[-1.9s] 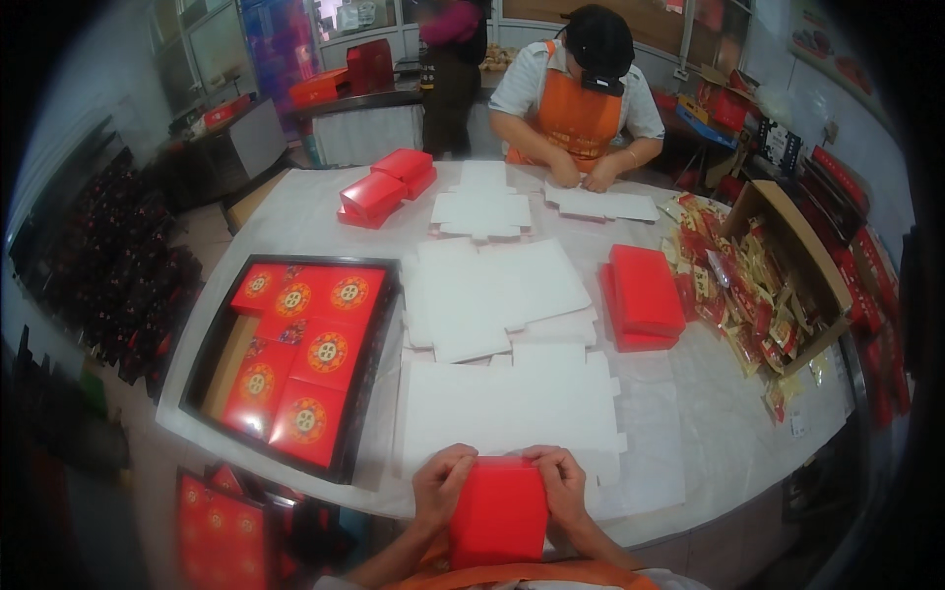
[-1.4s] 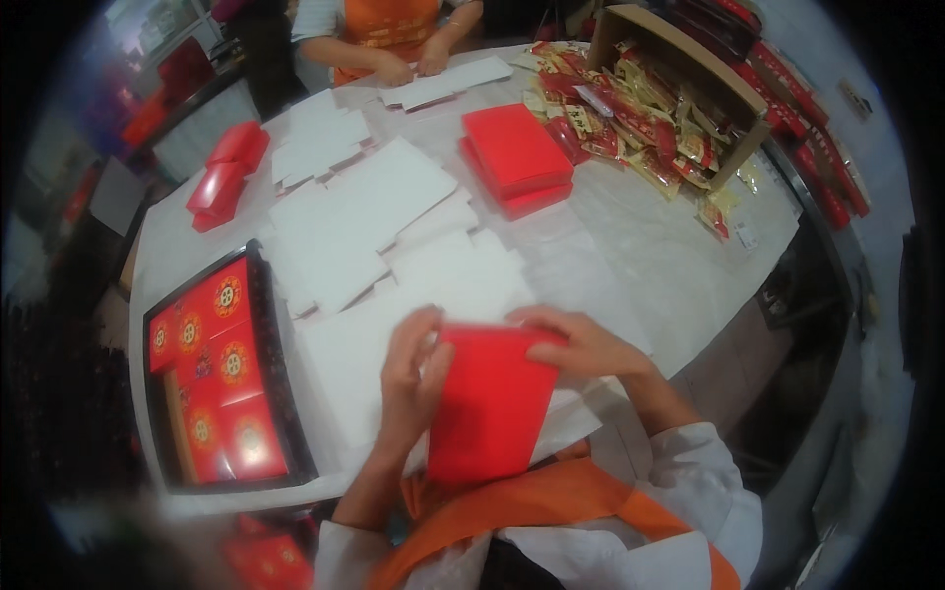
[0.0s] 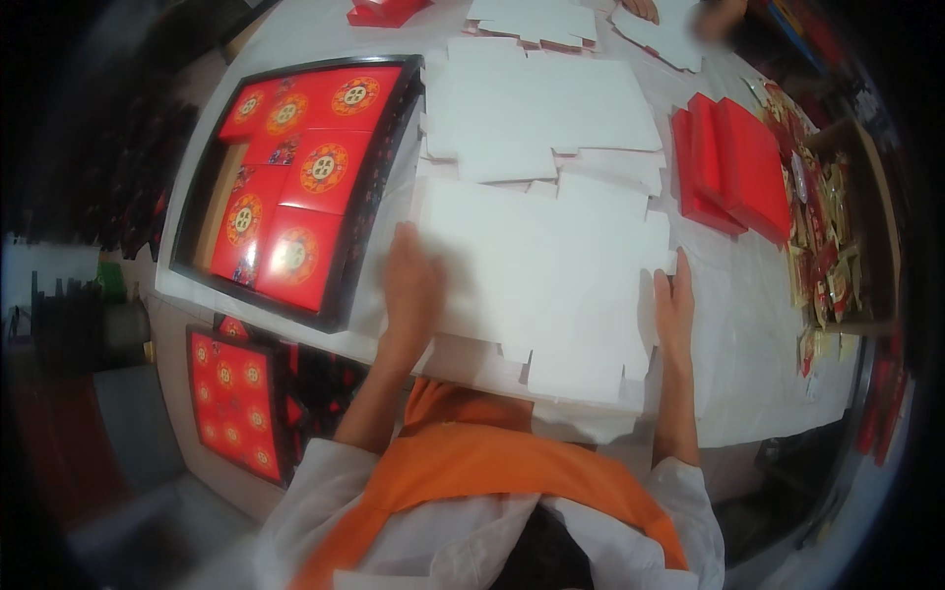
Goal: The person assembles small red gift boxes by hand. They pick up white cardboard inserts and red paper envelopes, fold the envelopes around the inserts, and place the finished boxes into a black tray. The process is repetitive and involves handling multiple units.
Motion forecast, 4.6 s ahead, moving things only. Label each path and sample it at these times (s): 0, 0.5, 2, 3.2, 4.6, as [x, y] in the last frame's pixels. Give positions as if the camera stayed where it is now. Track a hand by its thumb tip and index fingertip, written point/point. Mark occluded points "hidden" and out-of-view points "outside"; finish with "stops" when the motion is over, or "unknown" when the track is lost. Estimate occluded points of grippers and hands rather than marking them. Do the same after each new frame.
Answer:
red paper gift box with white inside: [537, 280] [530, 285] [556, 334] [540, 349] [562, 173]
left hand: [434, 258]/[411, 226] [412, 264]/[407, 261] [551, 289]/[537, 265] [548, 299]/[540, 288] [563, 302]/[566, 264]
right hand: [660, 274]/[680, 251] [674, 276]/[681, 254] [610, 280]/[586, 261] [594, 306]/[581, 270] [624, 263]/[628, 232]

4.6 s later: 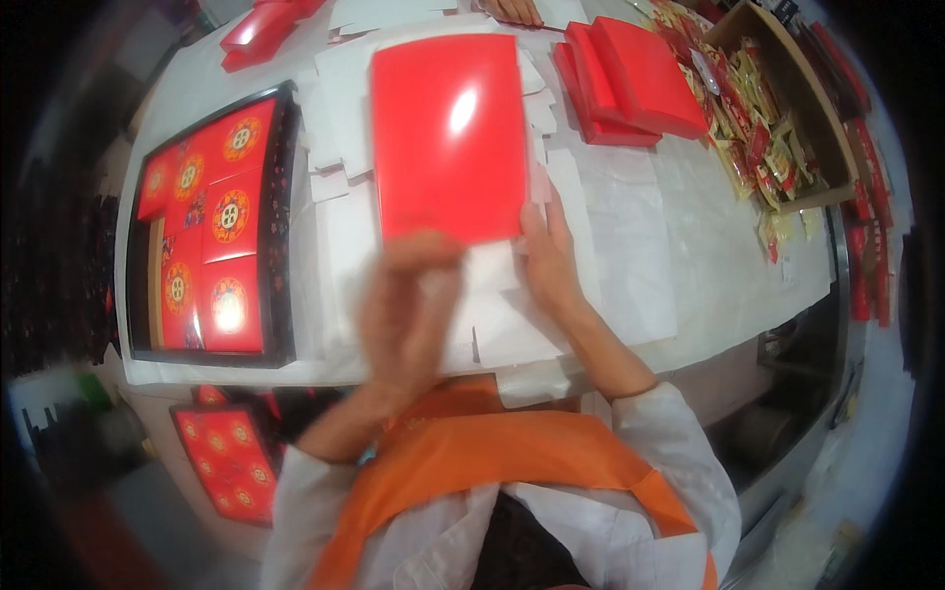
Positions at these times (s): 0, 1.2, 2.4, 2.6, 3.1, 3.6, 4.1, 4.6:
red paper gift box with white inside: [449, 143] [416, 169] [418, 174] [414, 175] [414, 173] [418, 170] [498, 220] [470, 330]
left hand: [460, 263]/[448, 224] [469, 244]/[462, 220] [470, 247]/[450, 215] [468, 251]/[449, 221] [470, 252]/[454, 221] [474, 249]/[462, 220] [506, 333]/[512, 317] [424, 281]/[397, 242]
right hand: [529, 206]/[530, 177] [515, 217]/[501, 184] [502, 239]/[499, 202] [499, 241]/[493, 205] [493, 245]/[496, 201] [501, 254]/[503, 205] [548, 208]/[587, 155] [515, 298]/[527, 229]

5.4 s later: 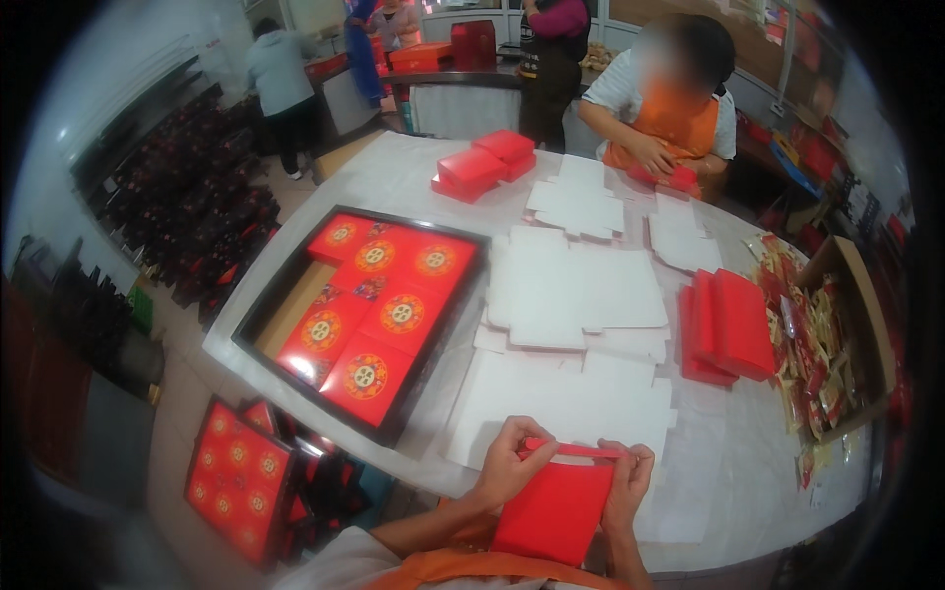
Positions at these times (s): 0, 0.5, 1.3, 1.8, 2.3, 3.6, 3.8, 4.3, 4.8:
red paper gift box with white inside: [555, 501] [554, 503] [556, 508] [561, 507] [563, 506] [558, 503] [562, 503] [517, 391] [524, 410]
left hand: [549, 446]/[542, 435] [544, 449]/[548, 444] [539, 450]/[545, 449] [541, 451]/[548, 449] [542, 452]/[544, 455] [531, 447]/[533, 454] [544, 464]/[548, 442] [464, 383]/[457, 356] [475, 401]/[464, 378]
right hand: [625, 455]/[624, 447] [611, 451]/[603, 452] [610, 453]/[593, 454] [609, 448]/[589, 451] [611, 455]/[589, 454] [598, 483]/[587, 467] [593, 471]/[586, 459] [766, 390]/[778, 375] [764, 355]/[762, 337]

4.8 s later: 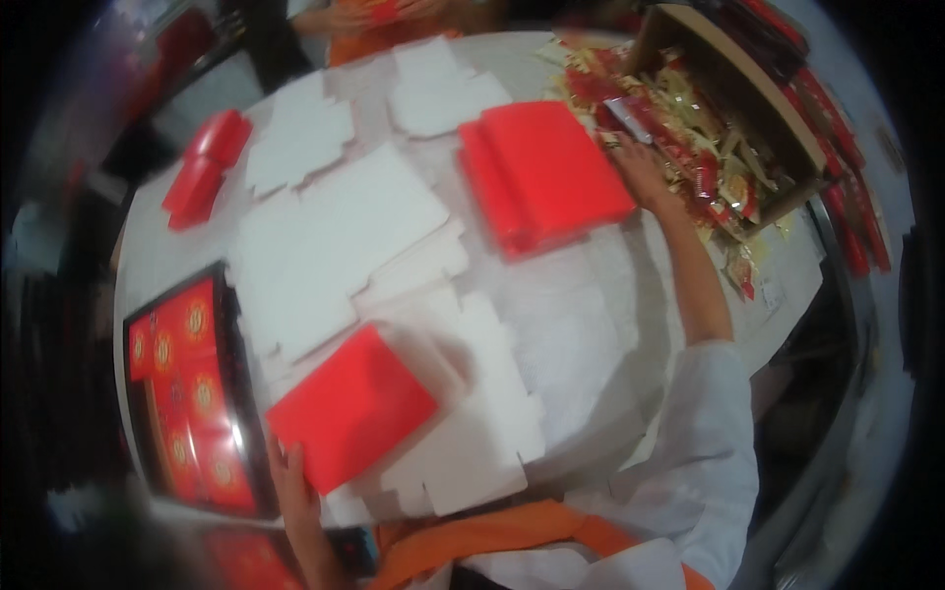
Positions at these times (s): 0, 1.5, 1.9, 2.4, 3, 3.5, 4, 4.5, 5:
red paper gift box with white inside: [353, 409] [348, 424] [435, 509] [425, 514] [413, 517] [412, 516] [397, 495] [380, 480] [409, 398]
left hand: [295, 443]/[281, 417] [338, 454]/[300, 426] [411, 527]/[400, 489] [375, 459]/[378, 446] [374, 466]/[360, 450] [369, 463]/[373, 456] [366, 512]/[394, 463] unknown
right hand: [624, 171]/[611, 151] [448, 387]/[437, 340] [446, 435]/[435, 415] [462, 451]/[456, 456] [446, 442]/[445, 431] [447, 440]/[440, 444] [437, 413]/[433, 394] [391, 369]/[389, 381] [479, 266]/[466, 254]

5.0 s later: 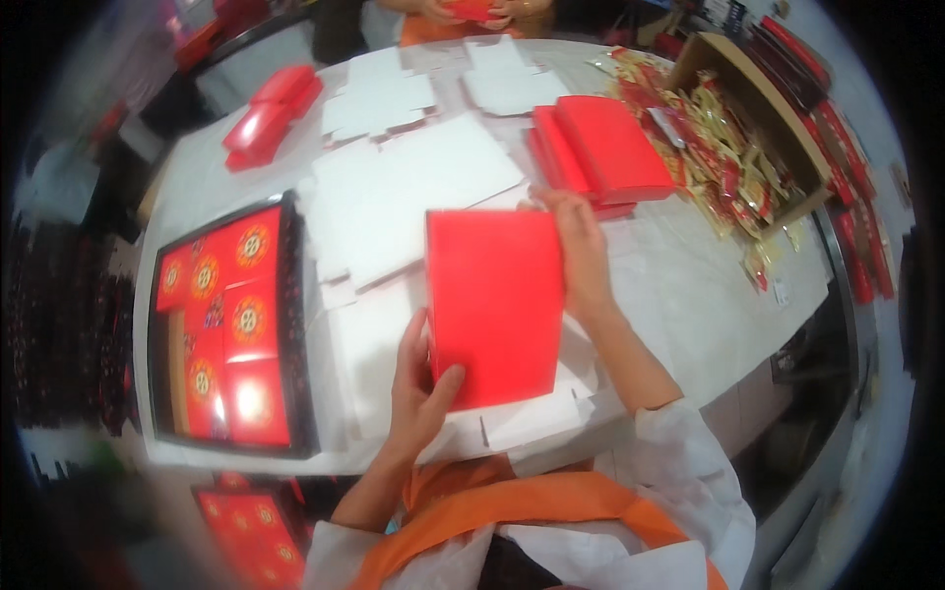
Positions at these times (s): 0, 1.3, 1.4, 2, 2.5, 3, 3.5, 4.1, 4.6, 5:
red paper gift box: [614, 145] [616, 191] [618, 184] [595, 185] stops
red paper gift box with white inside: [495, 305] [601, 128] stops
red paper gift box with white inside: [450, 369] [450, 369] [450, 369] [460, 353] [456, 344] [455, 356] [450, 345] [477, 398] [489, 415] [488, 416]
left hand: [454, 366]/[421, 308] [586, 144]/[553, 153] [575, 145]/[542, 150] [365, 383]/[332, 364] [353, 369]/[345, 360] [357, 401]/[354, 363] [303, 402]/[318, 354] [443, 359]/[428, 345] [451, 380]/[439, 371] [460, 375]/[449, 369]
right hand: [560, 200]/[546, 194] [652, 146]/[634, 144] [662, 138]/[650, 131] [491, 367]/[476, 328] [492, 364]/[478, 326] [531, 320]/[524, 285] [580, 301]/[566, 272] [540, 347]/[517, 334] [494, 359]/[476, 351] [495, 360]/[472, 354]

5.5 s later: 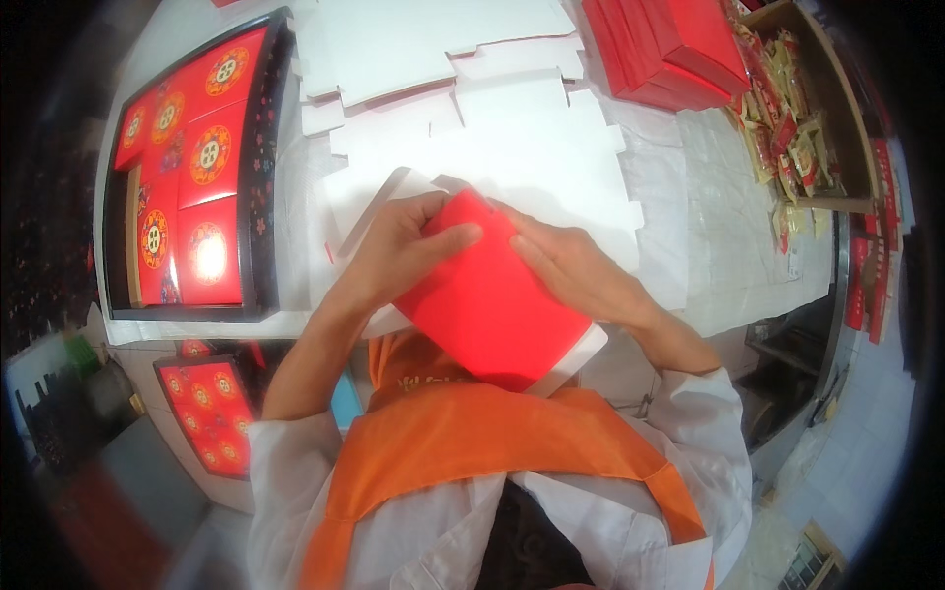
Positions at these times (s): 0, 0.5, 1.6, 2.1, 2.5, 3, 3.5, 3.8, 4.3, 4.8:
red paper gift box with white inside: [490, 291] [486, 297] [436, 54] [413, 86] [425, 82] [424, 81] [409, 94] [473, 124] [488, 281] [474, 301]
left hand: [473, 230]/[473, 226] [480, 232]/[478, 226] [486, 164]/[484, 144] [482, 173]/[477, 146] [489, 173]/[491, 162] [488, 179]/[488, 160] [490, 183]/[477, 146] [513, 234]/[511, 217] [383, 284]/[370, 251] [421, 234]/[421, 209]
right hand: [518, 240]/[493, 202] [517, 257]/[489, 211] [505, 156]/[515, 103] [531, 142]/[504, 104] [521, 145]/[498, 112] [499, 167]/[508, 102] [509, 212]/[510, 132] [565, 161]/[587, 102] [556, 220]/[568, 158] [543, 216]/[517, 192]

